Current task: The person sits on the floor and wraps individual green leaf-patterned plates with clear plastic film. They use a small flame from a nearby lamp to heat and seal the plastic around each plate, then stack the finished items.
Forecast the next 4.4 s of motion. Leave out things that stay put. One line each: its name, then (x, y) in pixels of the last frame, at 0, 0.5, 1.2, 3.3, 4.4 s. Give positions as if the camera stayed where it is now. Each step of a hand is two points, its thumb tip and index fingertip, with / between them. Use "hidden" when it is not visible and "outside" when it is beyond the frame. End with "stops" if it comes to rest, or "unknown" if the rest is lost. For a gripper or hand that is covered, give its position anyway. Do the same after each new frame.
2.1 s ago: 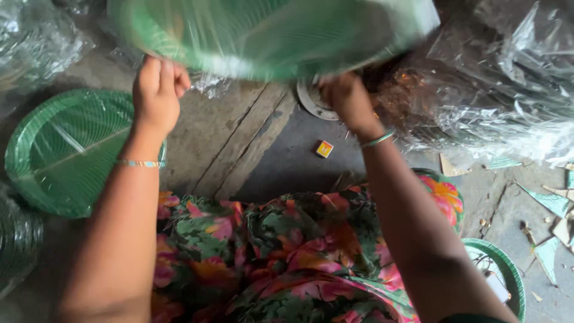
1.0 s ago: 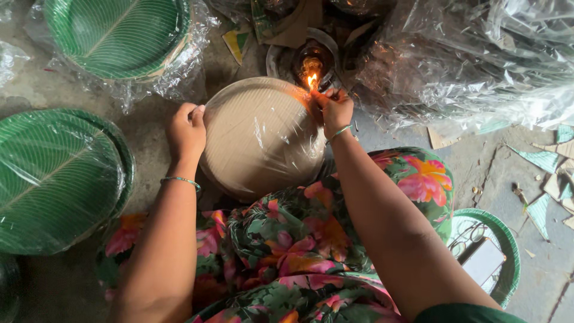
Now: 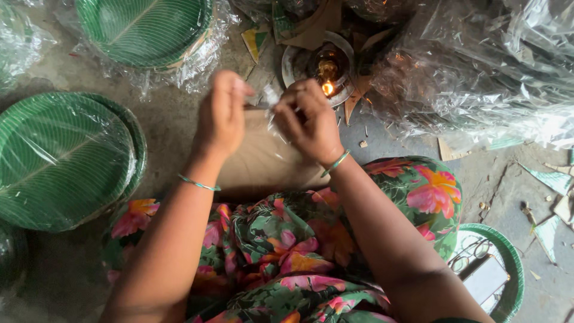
plastic-wrapped green leaf-patterned plates: (265, 153) (266, 134) (177, 143) (51, 149) (51, 149)
plastic-wrapped green leaf-patterned plates: (143, 16) (143, 16) (143, 16) outside (228, 110)
left hand: (234, 88)/(234, 89) (222, 134)/(208, 126) (165, 174)/(151, 160) outside (200, 149)/(162, 145)
right hand: (284, 104)/(289, 102) (325, 92)/(323, 94) (284, 143)/(280, 131) (266, 129)/(266, 109) (278, 136)/(299, 115)

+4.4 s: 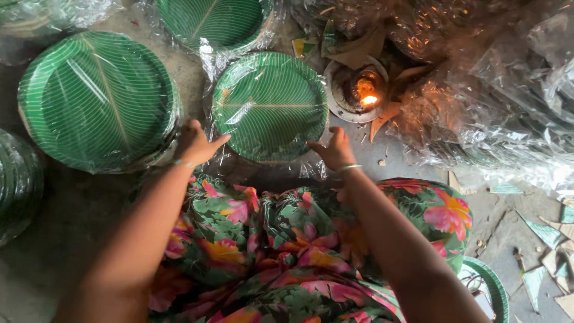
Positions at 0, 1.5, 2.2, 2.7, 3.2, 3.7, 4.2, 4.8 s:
plastic-wrapped green leaf-patterned plates: (269, 106) (279, 131) (301, 145) (296, 143) (292, 151) (287, 139) (275, 138) (273, 115)
left hand: (230, 137)/(195, 125) (230, 62)/(228, 60) (284, 85)/(279, 85) (253, 89)/(253, 86) (213, 80)/(221, 97) (242, 134)/(229, 114) (226, 124)/(212, 104) (247, 163)/(246, 129)
right hand: (305, 141)/(328, 127) (338, 104)/(343, 104) (355, 114)/(365, 113) (300, 119)/(302, 116) (298, 107)/(300, 97) (350, 110)/(347, 117) (315, 134)/(317, 121) (331, 112)/(320, 119)

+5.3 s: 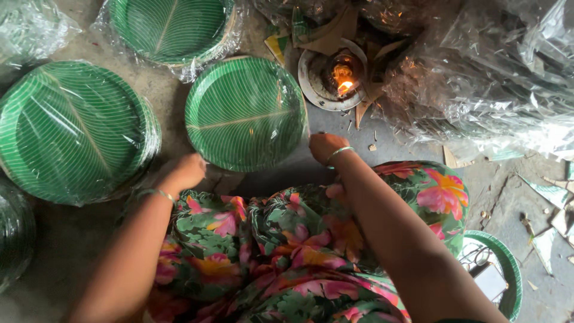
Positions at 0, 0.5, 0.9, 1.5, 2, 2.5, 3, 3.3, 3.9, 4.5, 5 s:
plastic-wrapped green leaf-patterned plates: (246, 114) (287, 11) (266, 136) (284, 142) (282, 153) (293, 142) (271, 133) (231, 130) (33, 155) stops
plastic-wrapped green leaf-patterned plates: (170, 18) (170, 18) (170, 18) (170, 18) (170, 18) (170, 18) (170, 18) (170, 18) (170, 18) (178, 47) (187, 87)
left hand: (202, 164)/(203, 165) (159, 43)/(168, 48) (194, 87)/(193, 85) (225, 103)/(222, 106) (271, 103)/(267, 102) (240, 120)/(229, 127) (230, 120)/(213, 110) (209, 151)/(176, 116) (194, 111)/(165, 95) unknown
right hand: (315, 156)/(314, 150) (345, 63)/(338, 70) (324, 96)/(327, 95) (337, 100)/(345, 98) (297, 119)/(293, 115) (335, 96)/(334, 98) (327, 108)/(327, 107) (314, 127)/(315, 118) (305, 127)/(302, 123) (299, 132)/(296, 130) (299, 100)/(297, 81)

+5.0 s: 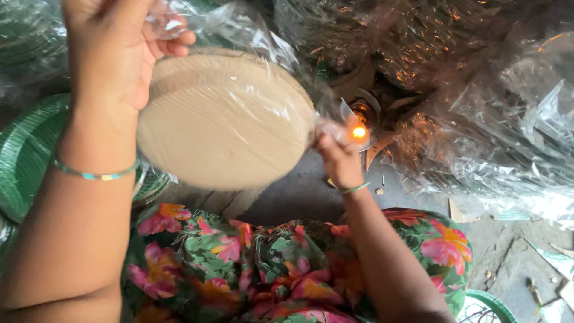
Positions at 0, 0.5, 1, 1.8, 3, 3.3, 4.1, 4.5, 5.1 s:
plastic-wrapped green leaf-patterned plates: (224, 119) (261, 111) (261, 135) (303, 199) (295, 180) (284, 174) (285, 183) (287, 177) (275, 182)
left hand: outside/(155, 2) (185, 159)/(168, 160) (237, 171)/(228, 174) (190, 55)/(189, 63) (279, 122)/(275, 123) (259, 112)/(255, 111) (217, 132)/(220, 142) (248, 166)/(236, 156) (240, 172)/(228, 139)
right hand: (316, 139)/(316, 122) (320, 168)/(329, 165) (289, 170)/(307, 174) (419, 86)/(413, 67) (348, 142)/(360, 145) (335, 151)/(341, 146) (324, 132)/(322, 137) (345, 141)/(344, 149) (296, 167)/(302, 150)

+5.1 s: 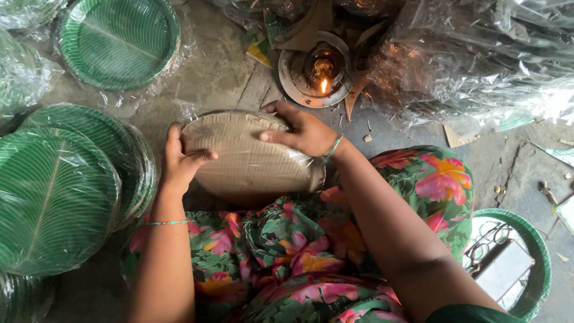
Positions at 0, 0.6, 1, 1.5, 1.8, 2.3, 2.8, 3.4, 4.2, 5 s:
plastic-wrapped green leaf-patterned plates: (251, 157) (220, 118) (225, 120) (198, 154) (206, 44) (260, 143) (262, 141) (264, 162) (258, 135) (37, 199)
left hand: (216, 156)/(194, 127) (219, 159)/(214, 126) (193, 173)/(184, 168) (38, 109)/(49, 102) (127, 97)/(132, 101) (196, 114)/(195, 120) (199, 111)/(197, 116) (257, 97)/(253, 97) (215, 128)/(200, 118) (146, 182)/(98, 164)
right hand: (264, 136)/(267, 115) (273, 131)/(278, 122) (288, 151)/(292, 151) (321, 70)/(313, 61) (306, 91)/(304, 100) (304, 102)/(303, 97) (317, 97)/(324, 93) (272, 119)/(274, 115) (314, 104)/(309, 100) (290, 125)/(285, 117)

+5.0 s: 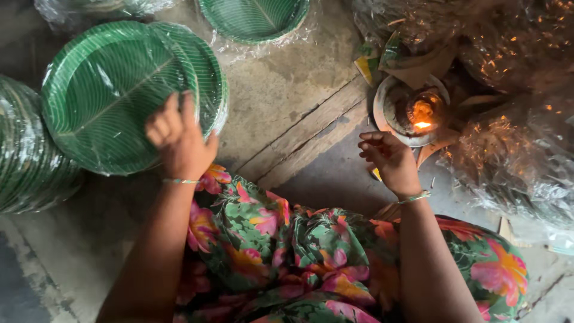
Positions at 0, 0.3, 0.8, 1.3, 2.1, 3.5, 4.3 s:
plastic-wrapped green leaf-patterned plates: (253, 9) (253, 9) outside (357, 131) (320, 98) (402, 26) (363, 160)
left hand: (212, 133)/(186, 97) (259, 83)/(245, 38) (283, 43)/(285, 40) (300, 99)/(280, 63) (236, 166)/(225, 170) (268, 49)/(270, 44) (342, 92)/(339, 91)
right hand: (365, 147)/(363, 138) (354, 157)/(350, 150) (330, 176)/(328, 169) (408, 131)/(405, 114) (363, 180)/(372, 178) (393, 106)/(381, 124) (412, 130)/(419, 131)

